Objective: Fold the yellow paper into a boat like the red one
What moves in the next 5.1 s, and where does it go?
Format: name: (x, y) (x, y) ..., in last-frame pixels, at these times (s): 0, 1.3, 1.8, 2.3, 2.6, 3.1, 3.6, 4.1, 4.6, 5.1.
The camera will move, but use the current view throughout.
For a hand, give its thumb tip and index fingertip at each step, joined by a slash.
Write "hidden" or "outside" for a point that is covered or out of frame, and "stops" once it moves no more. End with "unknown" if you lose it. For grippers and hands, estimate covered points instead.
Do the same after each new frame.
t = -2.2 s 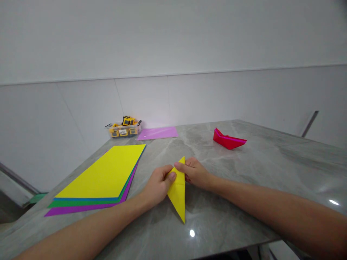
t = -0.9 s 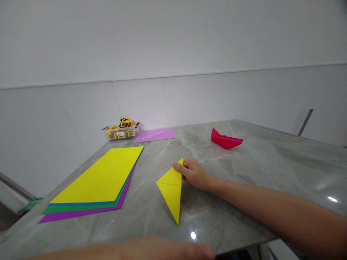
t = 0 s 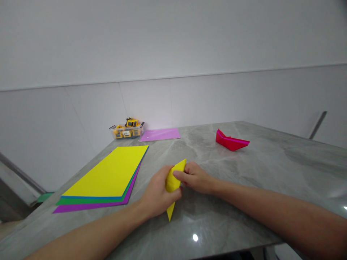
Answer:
folded yellow paper: (174, 185) (176, 195) (177, 191) (178, 182) (171, 172) (169, 179) (170, 189) (170, 196) (171, 191) (179, 183)
left hand: (179, 188)/(180, 172) (177, 174)/(176, 188) (177, 172)/(175, 185) (173, 167)/(172, 166) (169, 165)/(169, 166) (173, 170)/(173, 174) (177, 172)/(173, 184) (178, 175)/(174, 189) (177, 172)/(174, 183) (179, 178)/(174, 186)
right hand: (173, 174)/(183, 184) (179, 189)/(191, 199) (172, 177)/(184, 187) (178, 161)/(188, 175) (179, 159)/(185, 175) (175, 175)/(179, 174) (174, 179)/(181, 183) (172, 184)/(180, 190) (172, 176)/(184, 182) (175, 175)/(181, 180)

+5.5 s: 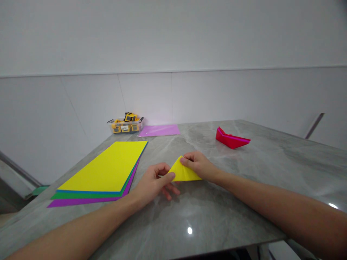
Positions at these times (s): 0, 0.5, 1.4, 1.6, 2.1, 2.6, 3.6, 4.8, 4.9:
folded yellow paper: (182, 171) (181, 166) (182, 167) (182, 167) (182, 162) (186, 160) (170, 165) (173, 173) (173, 172)
left hand: (179, 173)/(175, 177) (177, 170)/(177, 172) (171, 169)/(165, 185) (170, 168)/(164, 186) (168, 164)/(162, 188) (173, 173)/(170, 179) (168, 165)/(171, 177) (174, 168)/(174, 178) (174, 168)/(173, 177)
right hand: (178, 161)/(184, 170) (182, 155)/(189, 164) (182, 155)/(190, 164) (182, 155)/(190, 164) (182, 151)/(191, 161) (187, 150)/(194, 159) (187, 145)/(178, 158) (174, 179)/(184, 190) (174, 179)/(183, 190)

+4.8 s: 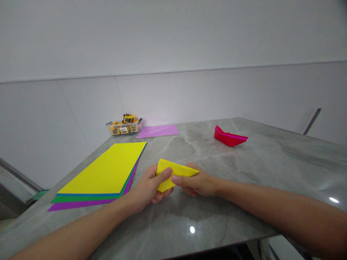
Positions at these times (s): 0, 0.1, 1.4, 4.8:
folded yellow paper: (171, 173) (171, 172) (167, 165) (165, 162)
left hand: (173, 168)/(173, 178) (173, 168)/(172, 177) (165, 159)/(167, 168) (163, 155)/(169, 168)

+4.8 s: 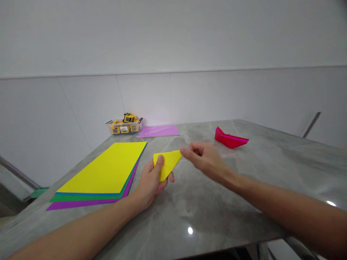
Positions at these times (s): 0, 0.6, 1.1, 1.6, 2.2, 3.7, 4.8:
folded yellow paper: (166, 162) (176, 168) (175, 164) (174, 164) (173, 173) (176, 176) (172, 171)
left hand: (164, 155)/(170, 168) (175, 161)/(179, 176) (174, 159)/(176, 170) (174, 161)/(175, 169) (169, 183)/(178, 168) (171, 183)/(183, 167) (178, 174)/(181, 155)

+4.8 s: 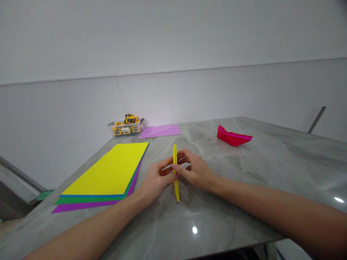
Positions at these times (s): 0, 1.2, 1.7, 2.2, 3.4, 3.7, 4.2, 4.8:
folded yellow paper: (176, 172) (173, 162) (174, 163) (184, 178) (179, 173) (178, 173) (179, 173) (181, 179)
left hand: (181, 175)/(183, 155) (176, 171)/(174, 149) (174, 173)/(176, 151) (178, 181)/(191, 170) (180, 182)/(180, 161) (181, 180)/(182, 165) (182, 181)/(185, 170) (180, 183)/(189, 171)
right hand: (174, 167)/(175, 159) (181, 167)/(172, 153) (178, 171)/(176, 148) (194, 205)/(167, 162) (179, 195)/(170, 154) (177, 193)/(170, 155) (176, 188)/(166, 166) (177, 180)/(167, 168)

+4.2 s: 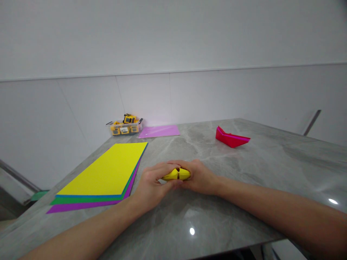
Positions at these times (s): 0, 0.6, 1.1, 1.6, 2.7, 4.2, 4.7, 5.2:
folded yellow paper: (177, 174) (180, 180) (177, 175) (174, 179) (175, 179) (175, 179) (177, 184) (176, 184)
left hand: (180, 182)/(184, 171) (178, 184)/(188, 172) (182, 178)/(183, 178) (179, 171)/(177, 175) (178, 171)/(179, 166) (178, 170)/(177, 164) (180, 173)/(177, 172) (177, 169)/(174, 173)
right hand: (174, 188)/(165, 166) (175, 180)/(166, 169) (174, 194)/(177, 190) (179, 172)/(172, 161) (177, 164)/(171, 167) (182, 165)/(178, 166) (178, 167)/(175, 170) (178, 165)/(175, 168)

